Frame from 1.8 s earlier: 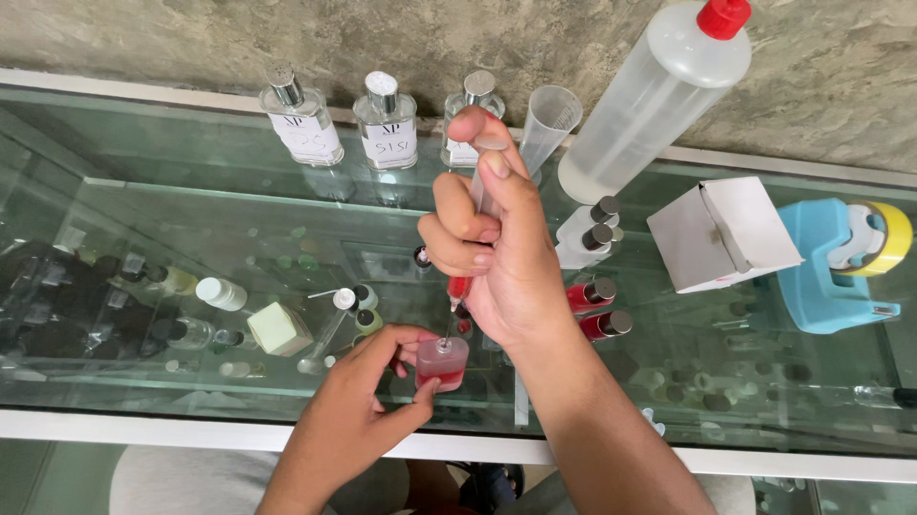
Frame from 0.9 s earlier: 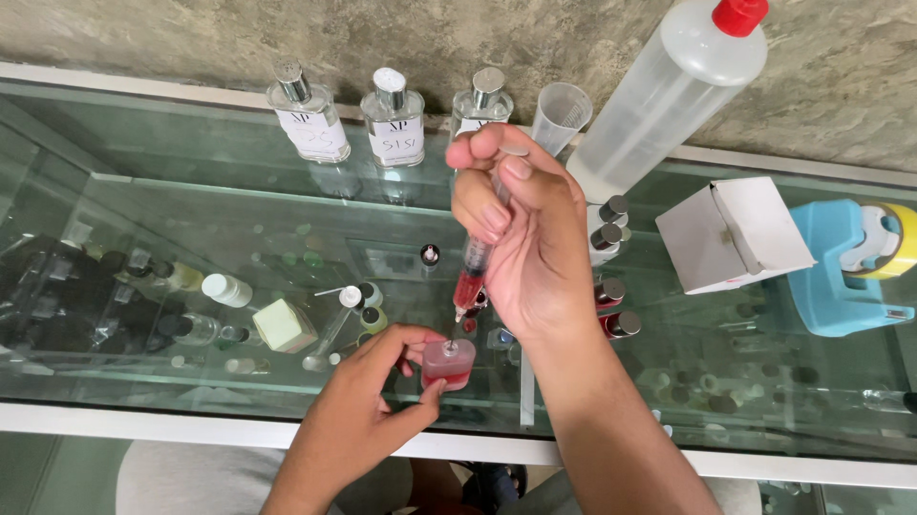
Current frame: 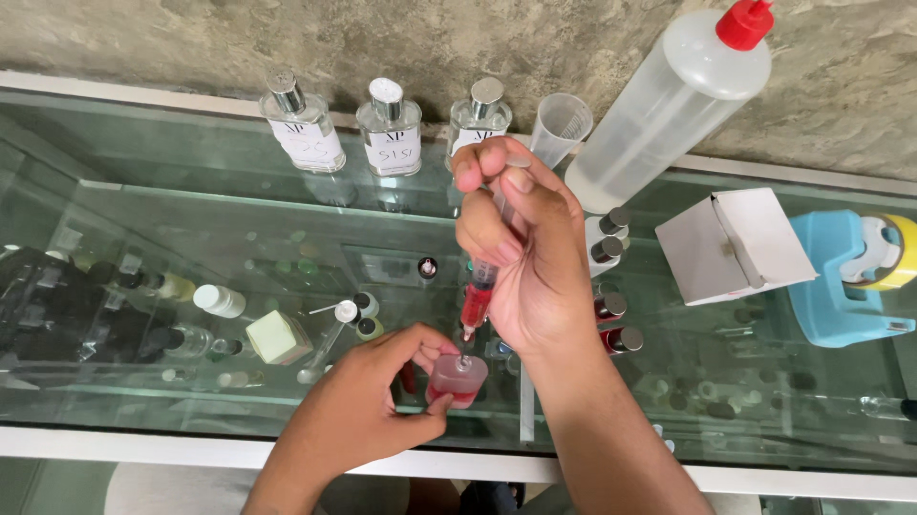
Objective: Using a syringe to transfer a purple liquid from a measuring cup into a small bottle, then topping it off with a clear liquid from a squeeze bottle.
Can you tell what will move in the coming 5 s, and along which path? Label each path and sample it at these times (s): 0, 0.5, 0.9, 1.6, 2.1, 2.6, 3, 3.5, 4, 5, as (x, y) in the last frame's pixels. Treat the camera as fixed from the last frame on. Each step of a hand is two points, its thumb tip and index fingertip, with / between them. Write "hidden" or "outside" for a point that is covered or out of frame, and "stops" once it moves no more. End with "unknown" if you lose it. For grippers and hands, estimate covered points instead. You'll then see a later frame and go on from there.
clear plastic syringe with needle: (489, 257) (494, 246) (498, 245) (511, 247) (501, 249) (506, 252) (499, 264) (490, 267) (508, 265) (514, 272)
right hand: (506, 173)/(487, 178) (512, 168)/(493, 178) (516, 165)/(492, 176) (524, 168)/(497, 175) (523, 170)/(465, 151) (527, 166)/(493, 195) (537, 162)/(495, 175) (540, 160)/(473, 175) (568, 147)/(514, 264) (564, 166)/(533, 232)

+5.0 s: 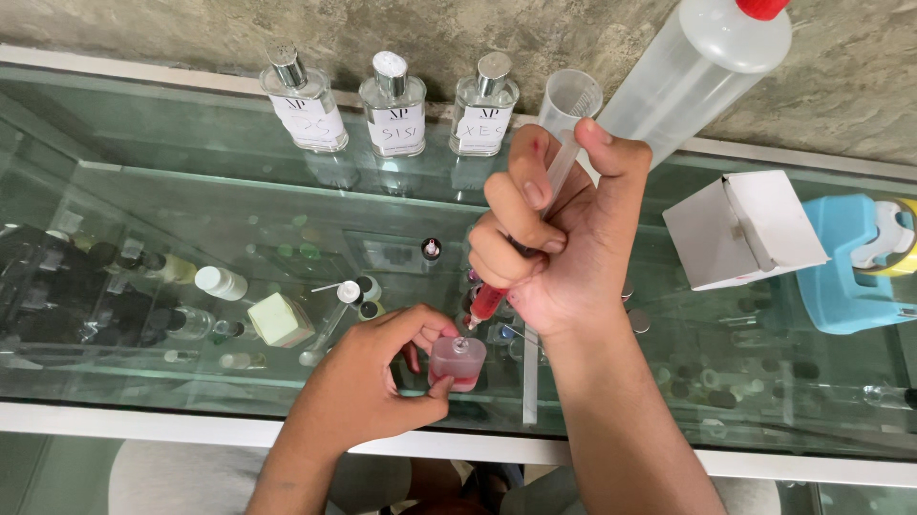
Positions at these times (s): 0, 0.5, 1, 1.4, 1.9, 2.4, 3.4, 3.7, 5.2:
clear plastic syringe with needle: (524, 243) (525, 248) (519, 250) (515, 251) (515, 252) (513, 253) (498, 252) (468, 242) (485, 228)
right hand: (578, 131)/(545, 202) (566, 147)/(542, 194) (554, 169)/(539, 182) (547, 179)/(537, 179) (536, 187)/(537, 166) (535, 198)/(538, 160) (536, 200)/(512, 153) (489, 187)/(467, 158) (506, 144)/(471, 169)

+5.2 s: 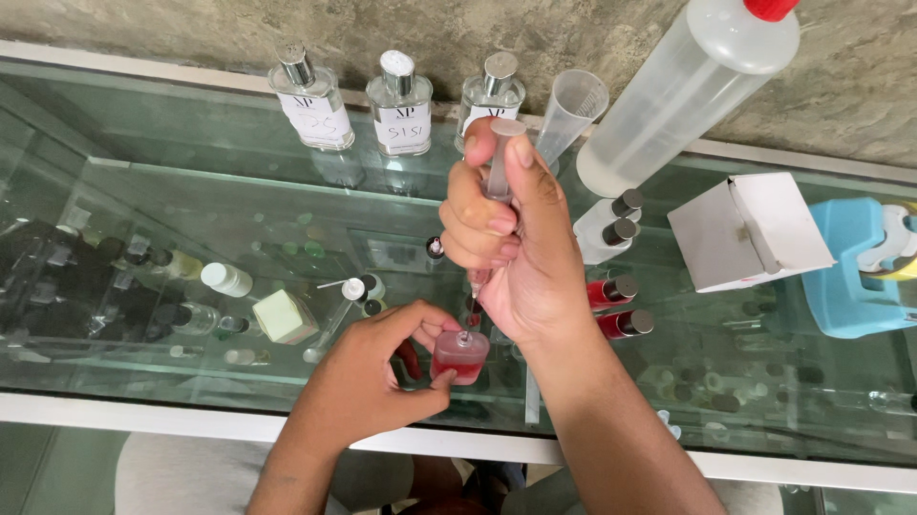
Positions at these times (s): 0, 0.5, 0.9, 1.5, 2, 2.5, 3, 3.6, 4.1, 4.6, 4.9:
clear plastic syringe with needle: (490, 226) (501, 223) (509, 224) (516, 224) (524, 225) (526, 226) (523, 230) (527, 228) (522, 230) stops
right hand: (511, 143)/(476, 168) (539, 135)/(493, 161) (561, 139)/(506, 177) (571, 135)/(527, 237) (609, 108)/(554, 235) (584, 120)/(553, 227) (574, 140)/(553, 227) (563, 152)/(552, 219) (552, 160)/(547, 222) (546, 169)/(546, 220) (542, 173)/(541, 219)

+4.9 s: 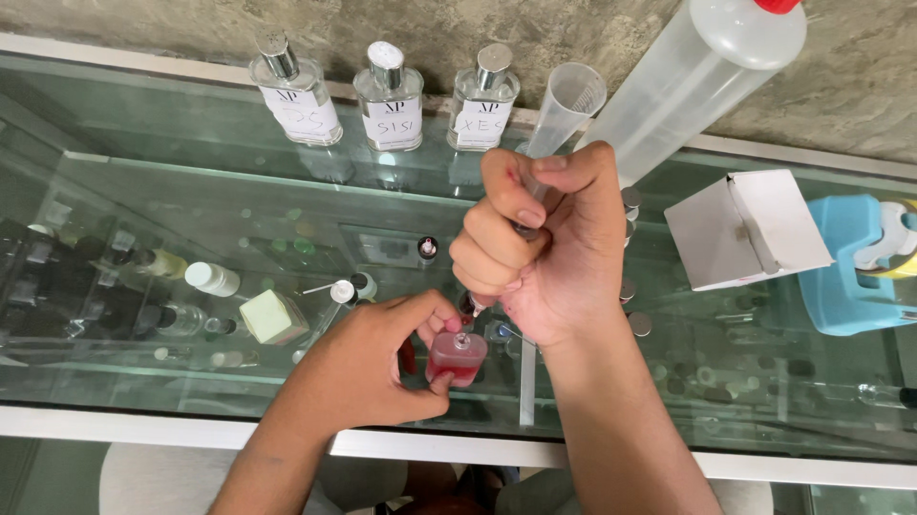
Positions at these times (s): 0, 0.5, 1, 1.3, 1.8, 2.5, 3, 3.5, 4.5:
clear plastic syringe with needle: (513, 240) (520, 242) (515, 244) (522, 245) (561, 285) (642, 376) (685, 397) (626, 427) (618, 426)
right hand: (539, 175)/(538, 223) (532, 186)/(535, 218) (524, 190)/(531, 217) (532, 187)/(536, 218) (593, 264)/(569, 283) (727, 396)/(700, 373) (772, 435)/(756, 399) (633, 452)/(653, 436) (612, 441)/(618, 432)

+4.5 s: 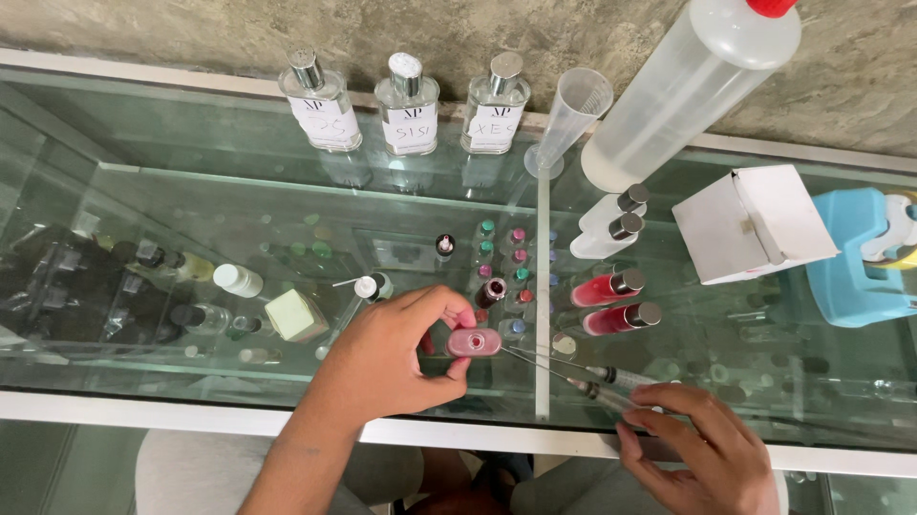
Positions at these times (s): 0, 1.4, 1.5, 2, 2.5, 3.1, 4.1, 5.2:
right hand: (625, 425)/(631, 416) (546, 426)/(541, 406) (548, 425)/(543, 410) (506, 410)/(499, 391) (505, 412)/(501, 389) (508, 414)/(502, 390) stops

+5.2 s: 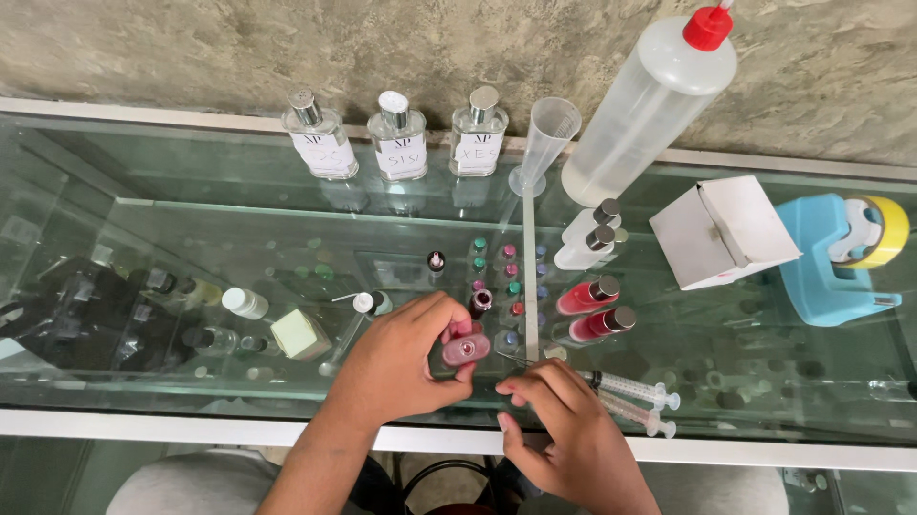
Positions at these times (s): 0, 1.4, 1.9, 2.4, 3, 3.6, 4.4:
right hand: (505, 415)/(499, 393) (504, 414)/(500, 396) (502, 415)/(499, 394) (505, 415)/(499, 395) (504, 413)/(501, 394) (505, 419)/(505, 406) (635, 416)/(630, 395)

